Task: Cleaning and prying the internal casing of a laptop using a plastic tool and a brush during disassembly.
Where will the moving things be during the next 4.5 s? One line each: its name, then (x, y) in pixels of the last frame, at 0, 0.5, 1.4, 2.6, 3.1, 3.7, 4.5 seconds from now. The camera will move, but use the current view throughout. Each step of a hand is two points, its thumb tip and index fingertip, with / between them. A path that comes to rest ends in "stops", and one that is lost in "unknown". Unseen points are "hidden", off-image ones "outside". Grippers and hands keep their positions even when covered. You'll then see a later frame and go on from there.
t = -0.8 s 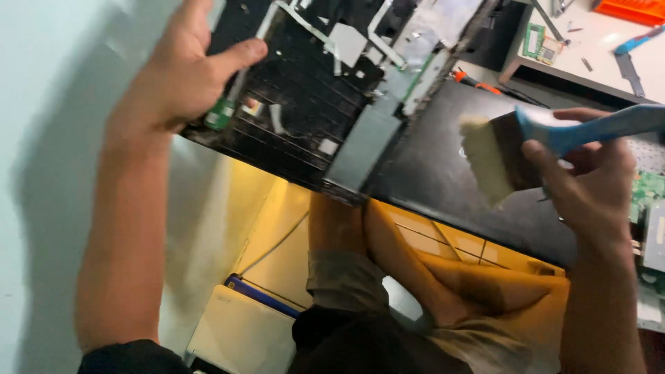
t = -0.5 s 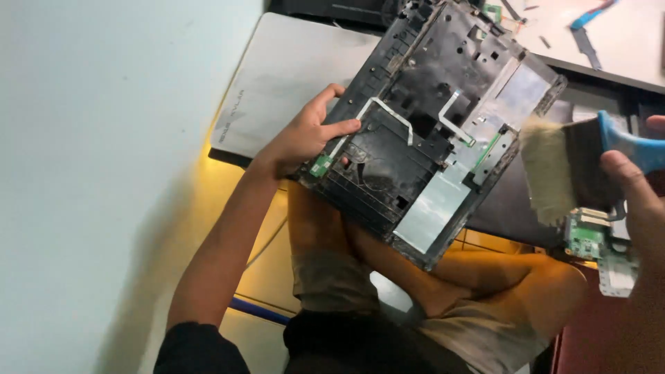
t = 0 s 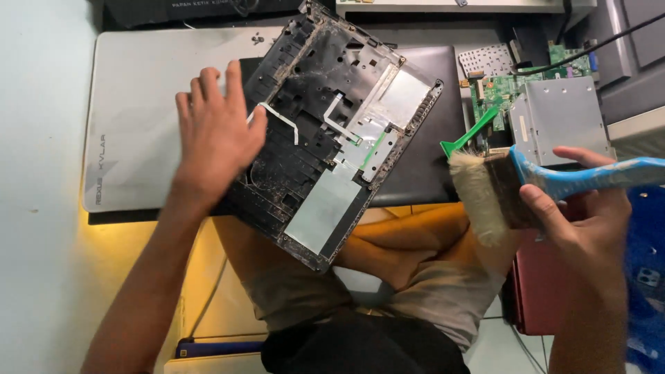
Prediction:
black laptop casing: (327, 135) (308, 141) (293, 150) (315, 148) (334, 134) (334, 134) (333, 146)
blue-handled paintbrush: (535, 182) (527, 162) (443, 123) (171, 155) (202, 128) (200, 146) (188, 128)
green plastic pry tool: (471, 132) (471, 132) hidden (404, 166) (445, 162) (428, 154) (440, 109)
left hand: (270, 108)/(247, 74) (395, 156)/(394, 99) (377, 147)/(365, 86) (144, 161)/(102, 164) (176, 129)/(144, 134) (188, 158)/(155, 148) (379, 163)/(348, 52)
right hand: (526, 189)/(555, 151) (513, 162)/(545, 140) (445, 130)/(461, 105) (415, 161)/(405, 153) (448, 148)/(439, 146) (440, 174)/(421, 144) (436, 132)/(430, 94)

